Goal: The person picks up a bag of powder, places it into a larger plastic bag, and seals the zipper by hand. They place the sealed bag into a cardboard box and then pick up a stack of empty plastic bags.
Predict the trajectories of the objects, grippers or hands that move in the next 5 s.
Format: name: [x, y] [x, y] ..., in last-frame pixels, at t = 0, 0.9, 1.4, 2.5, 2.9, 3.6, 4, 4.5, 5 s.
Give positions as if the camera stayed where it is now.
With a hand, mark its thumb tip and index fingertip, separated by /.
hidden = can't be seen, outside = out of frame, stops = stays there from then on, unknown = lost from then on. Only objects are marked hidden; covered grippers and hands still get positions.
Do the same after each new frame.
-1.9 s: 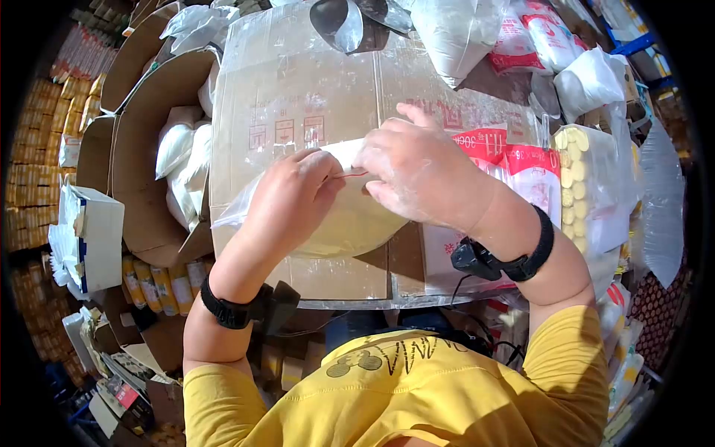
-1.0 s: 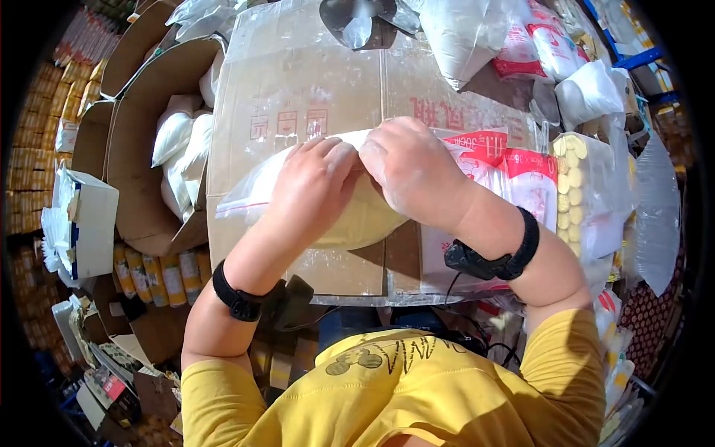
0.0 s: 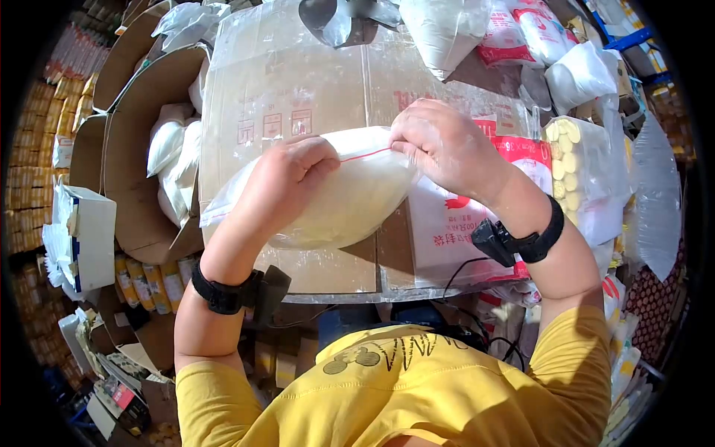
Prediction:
clear zip bag of white powder: [333, 192] [332, 190] [334, 188] [354, 188] [348, 191] [330, 192] stops
left hand: [334, 168]/[328, 168] [347, 166]/[340, 163] [358, 161]/[350, 159] [378, 140]/[374, 143] [375, 142]/[372, 144] [373, 145]/[370, 148] [378, 145]/[374, 145] [376, 135]/[372, 135] [377, 140]/[375, 139]
right hand: [400, 148]/[400, 139] [377, 154]/[378, 151] [412, 147]/[412, 140] [427, 145]/[433, 128] [424, 150]/[423, 141] [423, 151]/[414, 140] [422, 150]/[414, 136] [427, 153]/[421, 141] [419, 143]/[413, 126]

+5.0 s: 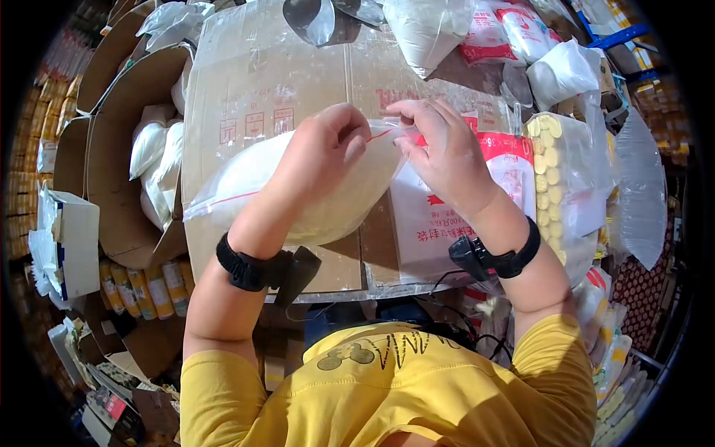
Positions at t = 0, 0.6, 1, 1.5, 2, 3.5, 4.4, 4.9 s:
clear zip bag of white powder: [315, 186] [312, 189] [313, 188] [314, 189] [319, 186] [321, 187] [329, 190] [328, 184]
left hand: [361, 135]/[359, 134] [362, 140]/[358, 135] [362, 142]/[355, 141] [370, 143]/[363, 139] [381, 141]/[371, 137] [325, 152]/[319, 149] [378, 134]/[373, 137] [404, 131]/[395, 124]
right hand: [403, 137]/[397, 120] [393, 129]/[391, 126] [390, 138]/[386, 132] [398, 133]/[389, 127] [416, 133]/[412, 130] [418, 132]/[418, 129] [408, 120]/[400, 121] [413, 125]/[404, 121]

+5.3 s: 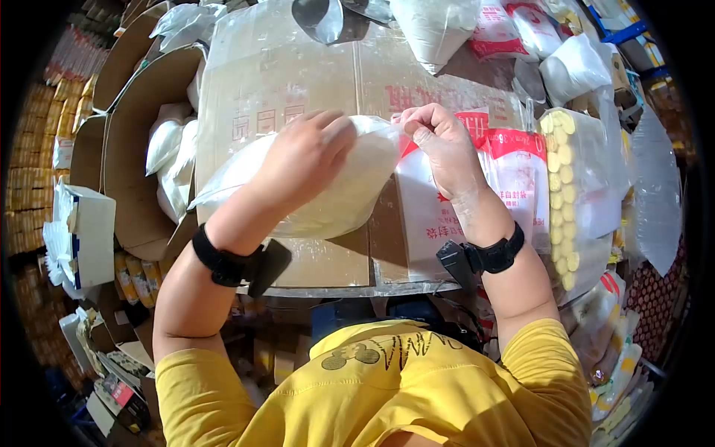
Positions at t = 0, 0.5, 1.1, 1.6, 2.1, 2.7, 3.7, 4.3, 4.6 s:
clear zip bag of white powder: [324, 184] [303, 183] [297, 183] [312, 218] [348, 267] [350, 270] [262, 200] [281, 202] [281, 205]
left hand: [348, 145]/[344, 139] [250, 179]/[251, 171] [192, 214]/[191, 208] [241, 242]/[260, 211] [296, 321]/[315, 296] [323, 318]/[330, 281] [243, 258]/[231, 235] [254, 226]/[236, 208] [247, 274]/[246, 261]
right hand: [407, 126]/[403, 123] [413, 121]/[414, 120] [420, 121]/[413, 120] [418, 191]/[376, 159] [425, 249]/[397, 251] [394, 273]/[388, 269] [270, 264]/[252, 225] [308, 220]/[331, 182] [319, 212]/[344, 202]

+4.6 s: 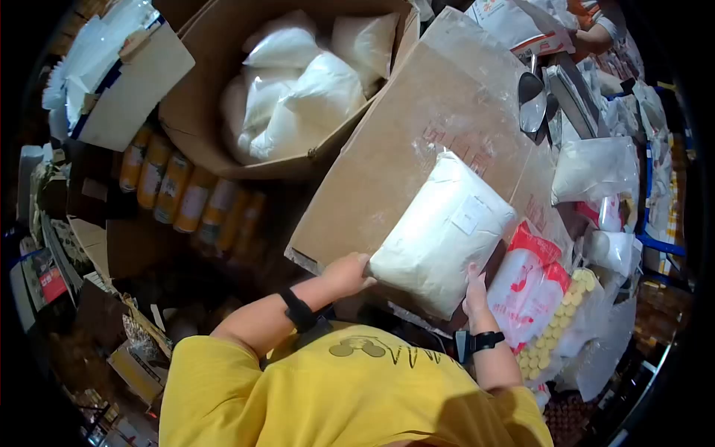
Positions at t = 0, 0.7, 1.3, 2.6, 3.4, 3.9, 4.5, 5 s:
left hand: [375, 276]/[368, 259] [385, 282]/[392, 283] [400, 289]/[401, 291] [402, 294]/[397, 298] [366, 262]/[365, 267] [361, 257]/[362, 263] [406, 292]/[409, 287] [394, 286]/[393, 291]
right hand: [469, 261]/[473, 258] [433, 314]/[433, 309] [402, 293]/[401, 287] [438, 311]/[441, 312] [450, 317]/[450, 318] [451, 313]/[451, 313] [441, 314]/[442, 309] [447, 315]/[447, 310]

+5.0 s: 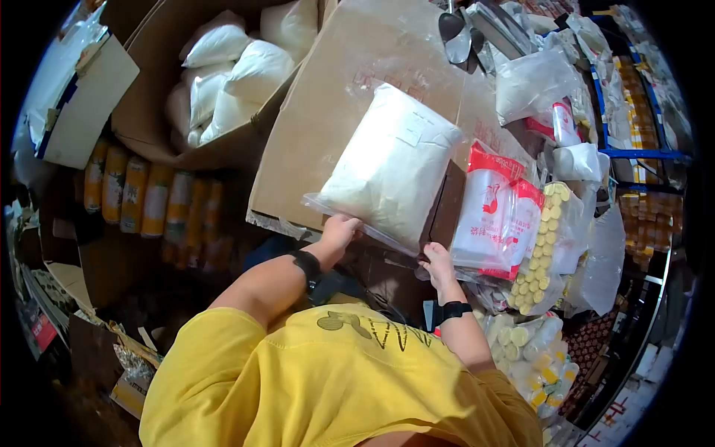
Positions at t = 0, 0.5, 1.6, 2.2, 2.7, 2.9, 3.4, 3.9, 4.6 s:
clear zip bag of white powder: [391, 168] [390, 164] [316, 140] [241, 84] [177, 82] [174, 98] [180, 113] [184, 117] [184, 117]
left hand: [360, 222]/[361, 228] [325, 168]/[330, 172] [301, 131]/[299, 134] [226, 87]/[245, 90] [146, 94]/[167, 94] [181, 114]/[183, 117] [200, 141]/[198, 143] [204, 130]/[205, 121] [203, 173]/[204, 168]
right hand: [425, 246]/[424, 243] [430, 185]/[427, 182] [384, 166]/[359, 171] [289, 102]/[303, 104] [179, 63]/[190, 59] [202, 104]/[202, 93] [263, 134]/[259, 117] [257, 142]/[263, 134] [475, 294]/[467, 293]

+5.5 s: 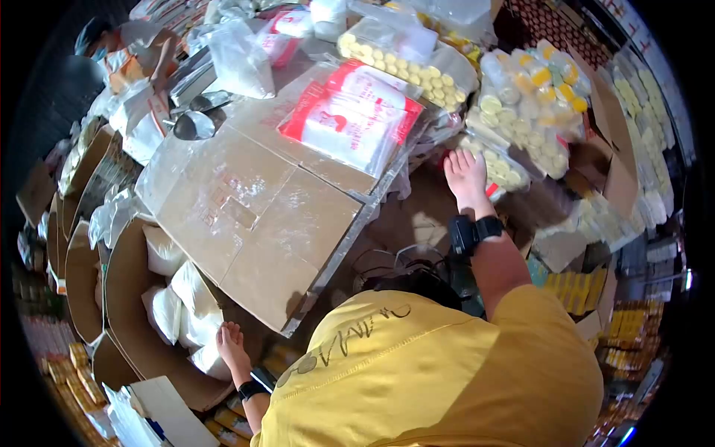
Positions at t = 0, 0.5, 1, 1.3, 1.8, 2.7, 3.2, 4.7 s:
left hand: [223, 327]/[225, 322] [238, 256]/[241, 264] [311, 212]/[312, 214] [295, 276]/[298, 279] [325, 322]/[324, 325] [348, 362]/[348, 364] [348, 356]/[349, 359] [347, 357]/[345, 360]
right hand: [480, 149]/[462, 144] [380, 90]/[379, 89] [405, 90]/[402, 91] [407, 113]/[407, 119] [364, 136]/[363, 137] [359, 140]/[362, 138] [381, 139]/[386, 141] [360, 140]/[364, 140]

